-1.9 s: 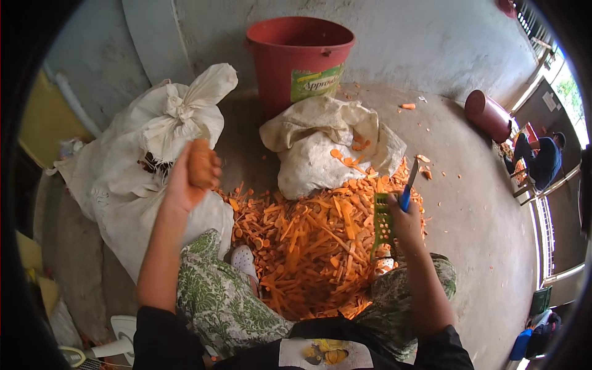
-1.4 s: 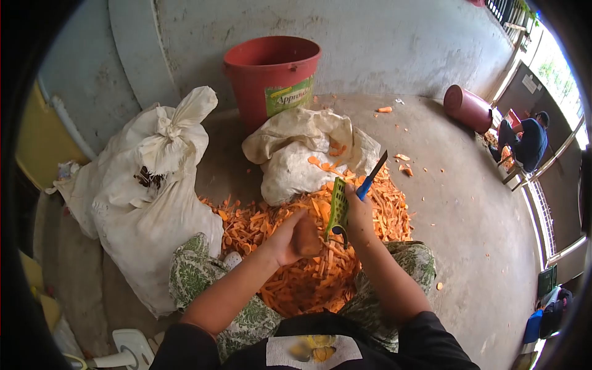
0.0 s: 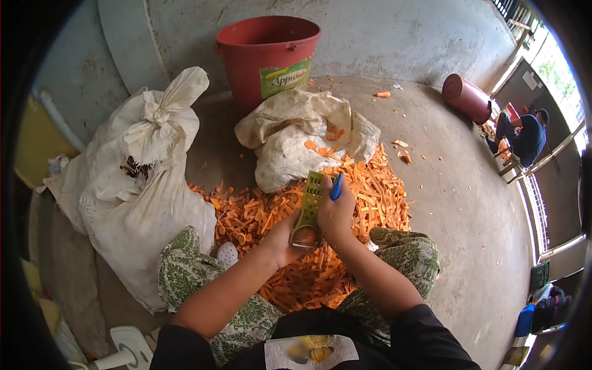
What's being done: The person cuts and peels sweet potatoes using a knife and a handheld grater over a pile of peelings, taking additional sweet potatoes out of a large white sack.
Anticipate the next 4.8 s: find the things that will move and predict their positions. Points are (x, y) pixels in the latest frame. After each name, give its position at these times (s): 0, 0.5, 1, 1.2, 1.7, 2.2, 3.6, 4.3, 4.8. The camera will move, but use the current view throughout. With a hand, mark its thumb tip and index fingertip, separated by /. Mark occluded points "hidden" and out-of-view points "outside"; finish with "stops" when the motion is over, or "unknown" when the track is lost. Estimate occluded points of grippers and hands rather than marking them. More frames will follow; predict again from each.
blue-handled knife: (338, 184) (384, 158) (355, 169) (383, 154) (380, 158) (359, 165) (380, 160) (387, 152) (375, 163)
green handheld grater-peeler: (310, 207) (357, 171) (327, 188) (347, 178) (351, 174) (332, 180) (354, 172) (351, 173) (347, 176)
short orange sweet potato: (305, 236) (311, 236) (310, 239) (307, 233) (311, 235) (309, 239) (315, 251) (304, 232) (312, 243)
left hand: (300, 207)/(318, 212) (304, 216)/(320, 226) (305, 210)/(321, 220) (304, 211)/(320, 223) (307, 214)/(323, 227) (305, 215)/(320, 231) (312, 219)/(328, 235) (299, 209)/(316, 220) (309, 218)/(325, 235)
right hand: (325, 177)/(325, 189) (372, 155)/(363, 165) (345, 162)/(341, 171) (367, 154)/(357, 165) (370, 153)/(364, 164) (349, 158)/(344, 167) (370, 155)/(367, 162) (369, 153)/(359, 161) (365, 155)/(358, 163)

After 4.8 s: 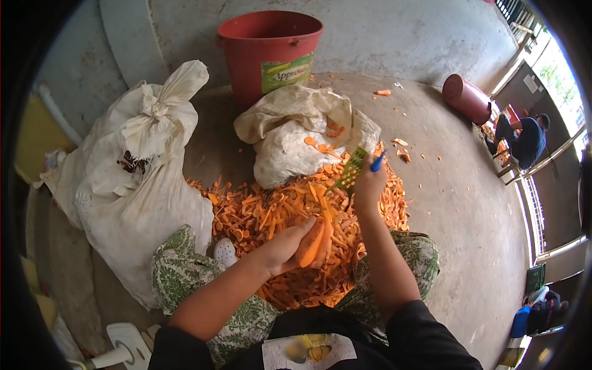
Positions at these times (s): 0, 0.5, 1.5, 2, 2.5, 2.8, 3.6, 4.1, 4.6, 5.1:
blue-handled knife: (378, 161) (357, 166) (310, 214) (324, 209) (311, 188) (331, 179) (299, 218) (304, 224) (330, 181) (417, 167)
green handheld grater-peeler: (350, 174) (324, 188) (326, 241) (329, 240) (310, 239) (319, 225) (317, 246) (322, 250) (334, 216) (397, 193)
short orange sweet potato: (314, 242) (309, 241) (292, 207) (306, 219) (322, 227) (304, 212) (291, 203) (294, 211) (295, 224) (272, 213)
left hand: (312, 217)/(327, 234) (307, 217)/(323, 230) (300, 220)/(294, 203) (312, 234)/(313, 212) (332, 242)/(333, 217) (306, 224)/(298, 202) (305, 223)/(302, 201) (305, 234)/(304, 213) (309, 248)/(309, 229) (264, 223)/(274, 207)
right hand: (368, 153)/(361, 161) (342, 163)/(338, 174) (327, 222)/(331, 217) (327, 214)/(328, 214) (296, 223)/(294, 219) (317, 188)/(320, 198) (316, 226)/(321, 220) (320, 227)/(322, 220) (336, 193)/(339, 196) (405, 164)/(405, 167)

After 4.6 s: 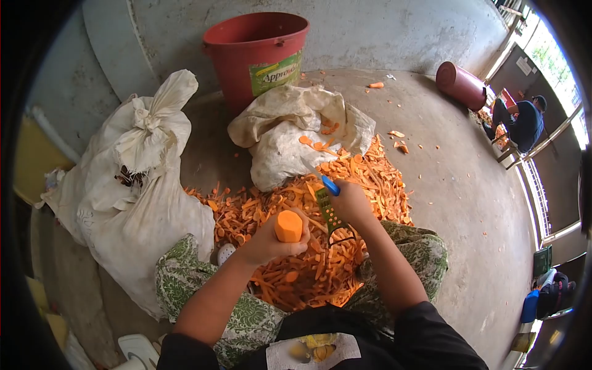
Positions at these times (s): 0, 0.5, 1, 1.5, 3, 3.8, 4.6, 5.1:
blue-handled knife: (325, 180) (411, 159) (406, 157) (388, 159) (371, 152) (368, 154) (379, 154) (370, 166)
green handheld grater-peeler: (331, 215) (393, 187) (391, 184) (376, 186) (363, 175) (360, 175) (367, 180) (356, 196)
short orange sweet potato: (289, 227) (268, 217) hidden hidden hidden hidden hidden hidden
long tapered orange sweet potato: hidden hidden hidden hidden hidden hidden (103, 168) (255, 204)
left hand: (304, 250)/(304, 232) (260, 228)/(269, 211) (151, 115)/(149, 112) (147, 191)/(146, 196) (148, 182)/(143, 179) (150, 183)/(144, 176) (83, 170)/(83, 169) (238, 187)/(255, 190)
right hand: (331, 192)/(335, 194) (398, 157)/(399, 160) (395, 155)/(397, 165) (379, 161)/(385, 172) (364, 154)/(370, 157) (361, 156)/(367, 159) (371, 154)/(376, 157) (357, 169)/(361, 175)

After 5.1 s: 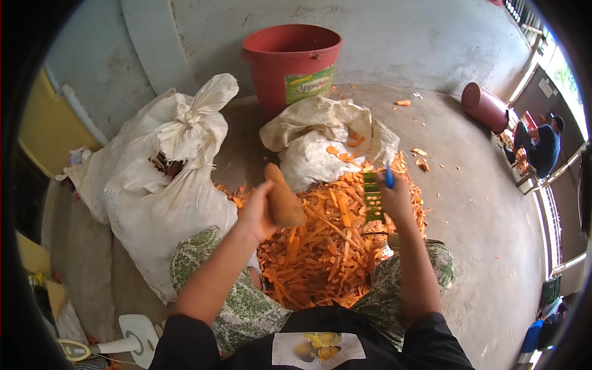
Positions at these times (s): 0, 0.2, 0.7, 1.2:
blue-handled knife: (388, 174) (380, 177) (373, 177) (358, 191)
green handheld grater-peeler: (374, 200) (364, 206) (343, 204) (333, 210)
long tapered orange sweet potato: (284, 197) (310, 217) (324, 221) (325, 246)
left hand: (271, 180)/(285, 185) (313, 204)/(316, 208) (322, 203)/(334, 210) (320, 215)/(334, 224)
right hand: (377, 175)/(380, 181) (366, 178)/(369, 189) (358, 179)/(353, 191) (349, 186)/(347, 196)

